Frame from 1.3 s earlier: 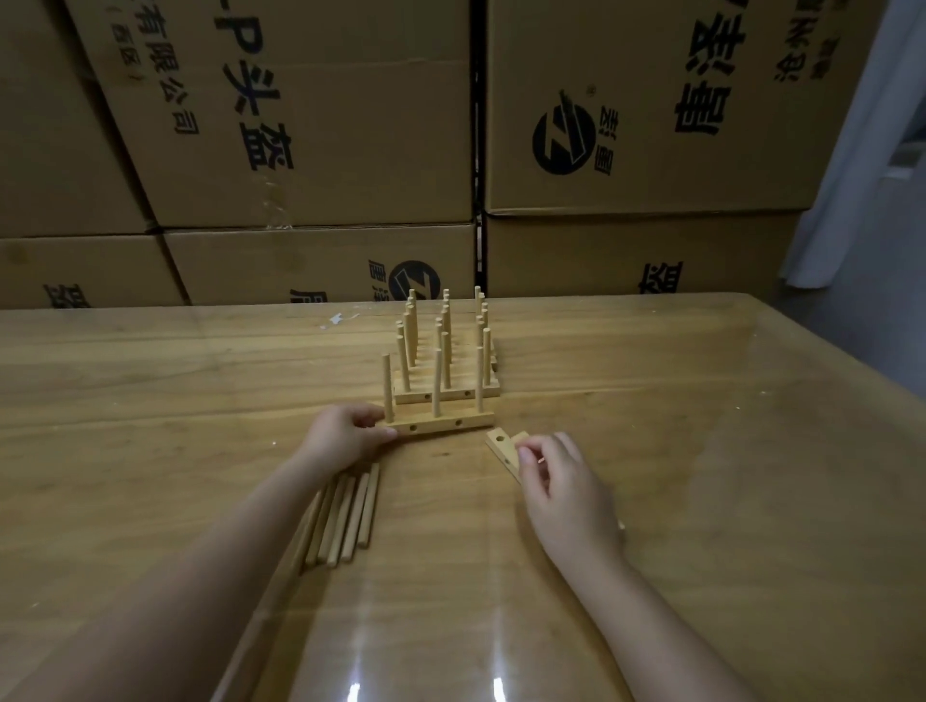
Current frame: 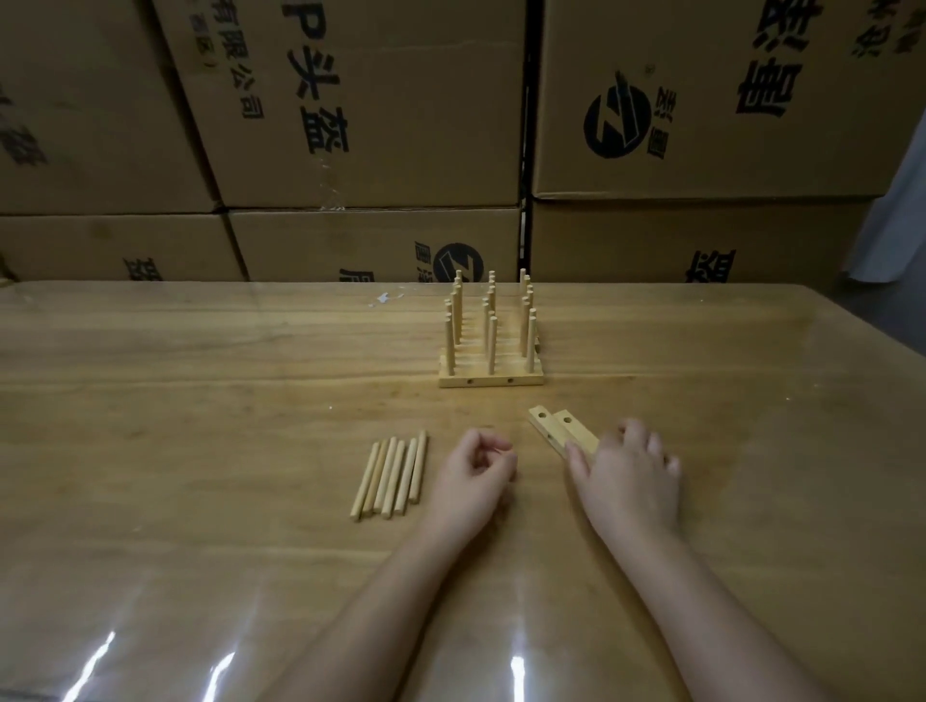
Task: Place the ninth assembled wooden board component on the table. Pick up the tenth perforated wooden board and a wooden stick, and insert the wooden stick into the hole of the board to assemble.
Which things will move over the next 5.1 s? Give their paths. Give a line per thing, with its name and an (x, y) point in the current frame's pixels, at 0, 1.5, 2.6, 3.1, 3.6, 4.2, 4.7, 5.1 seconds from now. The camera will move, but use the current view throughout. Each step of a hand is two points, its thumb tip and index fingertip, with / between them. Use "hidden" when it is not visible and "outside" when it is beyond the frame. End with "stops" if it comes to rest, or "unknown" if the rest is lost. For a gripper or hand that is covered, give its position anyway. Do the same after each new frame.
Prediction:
perforated wooden board: (587, 441) (400, 374) (498, 396) (495, 415) (501, 413) (508, 417) (500, 418) (431, 383)
wooden stick: (418, 466) hidden hidden (554, 398) (568, 394) (574, 398) (557, 367) (457, 310)
left hand: (509, 452)/(511, 450) (404, 390)/(422, 407) (489, 421)/(506, 430) (471, 413)/(499, 415) (483, 421)/(504, 421) (495, 431)/(509, 418) (493, 428)/(505, 425) (427, 395)/(431, 386)
right hand: (571, 437)/(604, 435) (440, 530)/(421, 481) (540, 445)/(539, 443) (566, 418)/(552, 413) (585, 412)/(576, 392) (591, 413)/(582, 393) (596, 396)/(637, 348) (464, 504)/(450, 474)

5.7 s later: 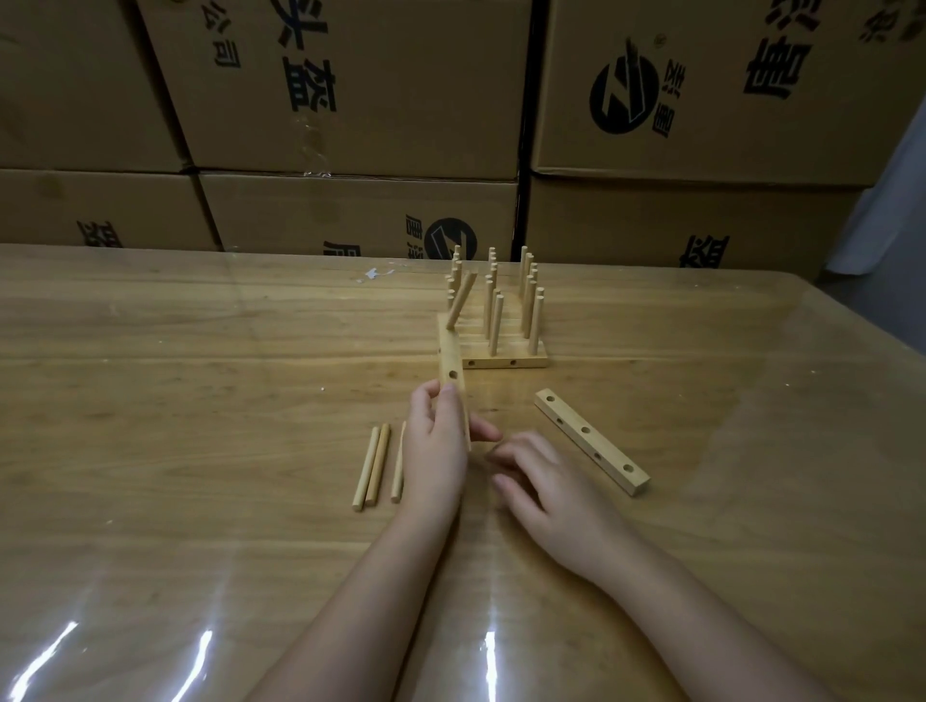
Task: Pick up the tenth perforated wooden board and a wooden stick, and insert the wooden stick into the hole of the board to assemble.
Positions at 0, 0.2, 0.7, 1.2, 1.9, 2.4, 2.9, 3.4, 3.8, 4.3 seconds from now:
perforated wooden board: (453, 375) (441, 368) (437, 375) (465, 382) (486, 390) (496, 394) (502, 396) (507, 400) stops
wooden stick: (462, 301) (447, 293) (422, 301) (485, 313) (530, 333) (536, 333) (545, 335) (558, 347) (579, 363) (579, 361)
wooden stick: hidden hidden hidden (538, 450) (547, 401) (577, 412) (555, 414) (562, 415) stops
left hand: (449, 382)/(462, 380) (434, 378)/(449, 373) (430, 385)/(449, 384) (461, 389)/(473, 389) (485, 397)/(489, 394) (487, 401)/(498, 400) (493, 411)/(513, 403) (503, 420)/(510, 408) (512, 420)/(514, 413) (513, 419)/(517, 411)
right hand: (491, 473)/(482, 452) (495, 468)/(488, 448) (484, 484)/(467, 438) (526, 456)/(530, 413) (543, 431)/(538, 421) (546, 418)/(547, 405) (550, 409)/(535, 400) (550, 411)/(538, 405) stops

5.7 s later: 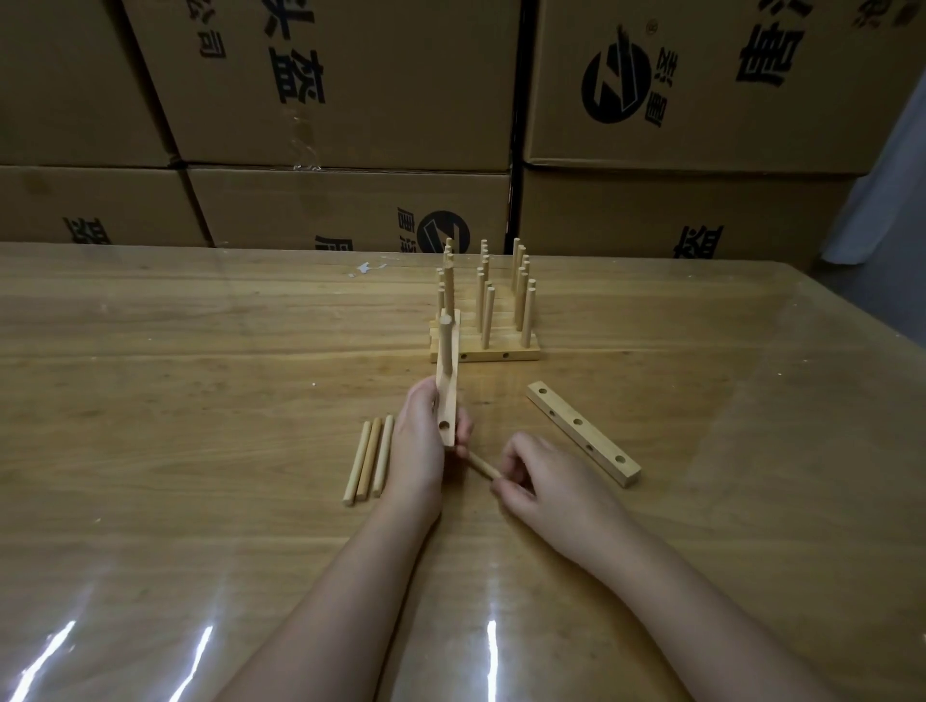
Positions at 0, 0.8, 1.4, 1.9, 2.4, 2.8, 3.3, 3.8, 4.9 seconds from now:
perforated wooden board: (447, 376) (475, 378) (474, 382) (476, 389) (468, 392) (465, 392) (470, 396) (476, 401) (481, 403)
wooden stick: (450, 290) (453, 297) (440, 305) (437, 315) (419, 326) (420, 325) (430, 329) (444, 332) (442, 329)
wooden stick: (446, 344) (486, 336) (487, 339) (485, 344) (476, 346) (479, 346) (489, 356) (501, 361) (498, 357)
wooden stick: (488, 469) (560, 395) (561, 389) (574, 396) (582, 387) (572, 396) (574, 397) (569, 398) (553, 386)
left hand: (429, 379)/(463, 394) (478, 388)/(502, 381) (484, 392)/(503, 387) (484, 393)/(505, 392) (480, 393)/(496, 394) (483, 392)/(496, 391) (488, 398)/(500, 394) (493, 404)/(502, 402) (494, 402)/(506, 403)
right hand: (485, 478)/(498, 472) (557, 392)/(548, 385) (559, 391)/(557, 378) (573, 385)/(563, 363) (590, 374)/(561, 378) (556, 390)/(552, 387) (559, 392)/(557, 391) (550, 401)/(550, 397) (547, 404)/(533, 392)

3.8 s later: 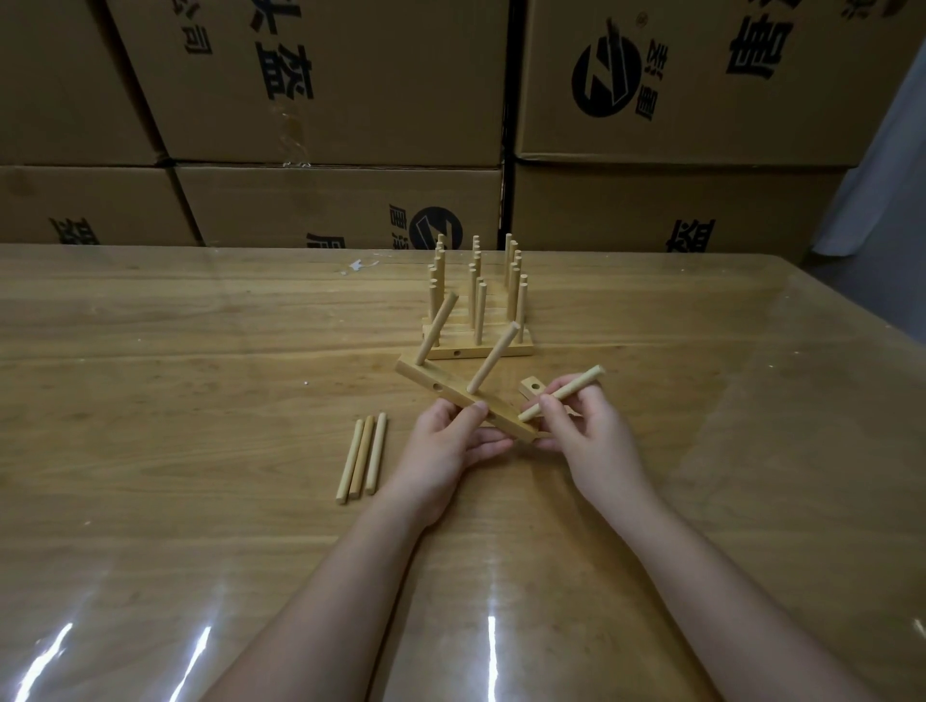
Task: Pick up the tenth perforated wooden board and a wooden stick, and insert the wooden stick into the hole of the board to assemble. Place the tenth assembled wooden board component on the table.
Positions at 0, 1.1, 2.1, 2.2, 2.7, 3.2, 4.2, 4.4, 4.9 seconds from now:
perforated wooden board: (469, 398) (473, 399) (460, 390) (463, 389) (508, 379) (520, 397) (467, 364) stops
perforated wooden board: (534, 388) (534, 388) (534, 388) (534, 388) (534, 388) (534, 388) (582, 418) stops
wooden stick: (435, 329) (434, 326) (410, 325) (415, 323) (453, 323) (463, 351) (421, 331) stops
wooden stick: (493, 358) (490, 353) (468, 339) (473, 337) (511, 325) (520, 347) (465, 328) stops
wooden stick: (561, 394) (545, 382) (529, 357) (533, 351) (570, 327) (575, 341) (512, 324) stops
left hand: (485, 400)/(494, 399) (486, 398)/(499, 399) (477, 390)/(491, 393) (477, 387)/(494, 393) (440, 377)/(440, 368) (464, 406)/(458, 379) (422, 368)/(414, 352) (435, 365)/(413, 354) (441, 359)/(416, 351)
right hand: (542, 396)/(542, 393) (539, 399)/(525, 388) (520, 415)/(523, 388) (526, 409)/(526, 388) (584, 377)/(578, 360) (588, 386)/(580, 371) (543, 433)/(539, 397) stops

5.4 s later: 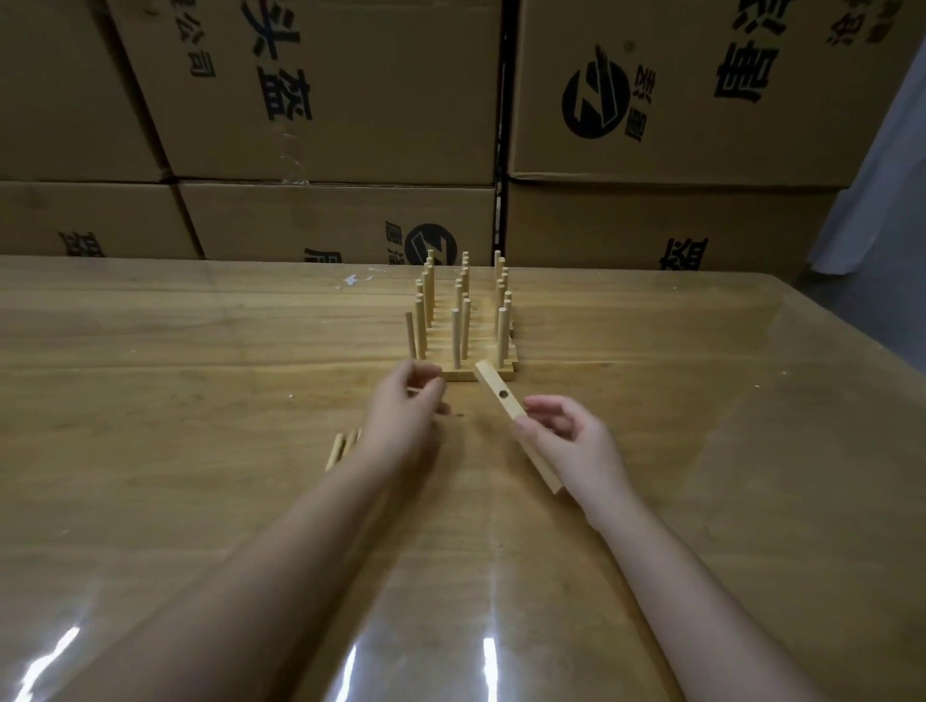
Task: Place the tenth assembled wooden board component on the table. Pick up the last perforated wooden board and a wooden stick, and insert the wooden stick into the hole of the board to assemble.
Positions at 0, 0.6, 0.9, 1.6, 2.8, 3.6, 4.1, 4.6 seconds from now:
perforated wooden board: (519, 424) (479, 446) (354, 417) (356, 417) (447, 434) (459, 426) stops
wooden stick: (351, 467) (351, 467) hidden hidden (517, 399) (517, 396) (519, 400) (516, 408)
wooden stick: (337, 469) (337, 469) (378, 462) (478, 445) hidden (521, 428) stops
left hand: (440, 377)/(442, 368) (471, 429)/(482, 434) (347, 384)/(365, 400) (349, 383)/(376, 393) (443, 405)/(473, 422) (454, 412)/(475, 430) (461, 416)/(474, 431) (459, 420)/(463, 422)
right hand: (515, 418)/(521, 400) (491, 435)/(480, 435) (496, 435)/(483, 442) (455, 471)/(443, 427) (531, 412)/(520, 397) (541, 412)/(530, 390) (539, 414)/(532, 392) (531, 421)/(526, 402)

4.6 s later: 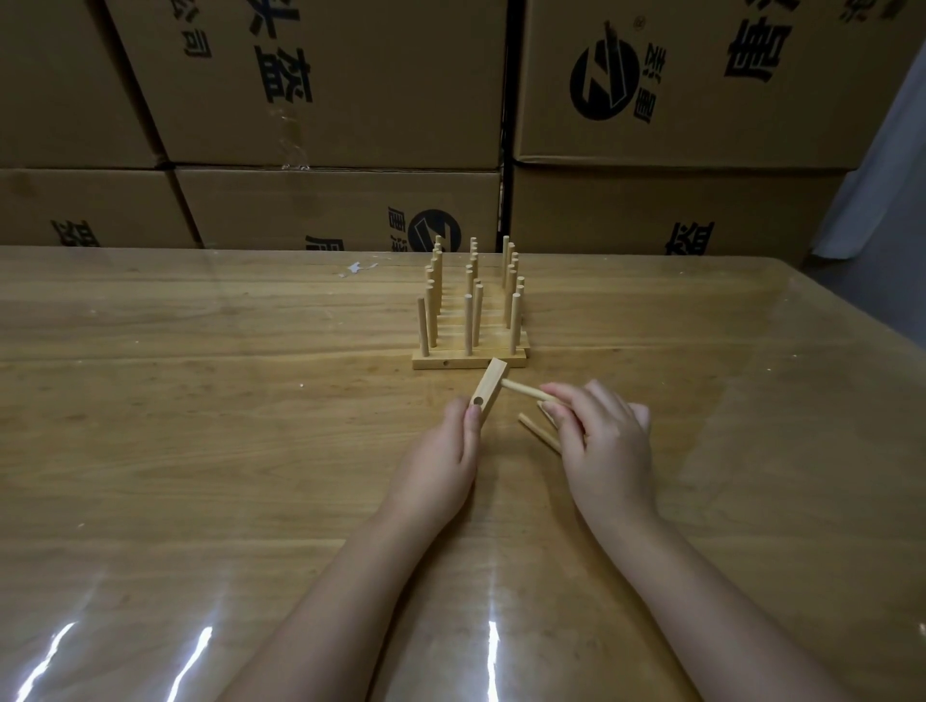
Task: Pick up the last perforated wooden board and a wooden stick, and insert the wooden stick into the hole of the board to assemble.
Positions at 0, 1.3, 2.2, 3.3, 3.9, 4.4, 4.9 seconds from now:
perforated wooden board: (475, 411) (481, 421) (483, 417) (467, 417) (401, 398) (425, 409) (444, 424)
wooden stick: (537, 394) (533, 414) (536, 407) (532, 401) (396, 315) (432, 317) (492, 336)
wooden stick: (547, 414) (547, 414) hidden hidden (554, 424) (533, 398) (499, 423)
left hand: (477, 407)/(479, 408) (494, 425)/(477, 402) (496, 420)/(482, 398) (483, 419)/(474, 411) (392, 374)/(428, 376) (410, 371)/(448, 397) (443, 377)/(465, 415)
right hand: (550, 406)/(544, 388) (538, 415)/(532, 418) (530, 410)/(521, 411) (535, 406)/(531, 388) (553, 421)/(566, 412) (545, 404)/(537, 399) (500, 424)/(491, 418)

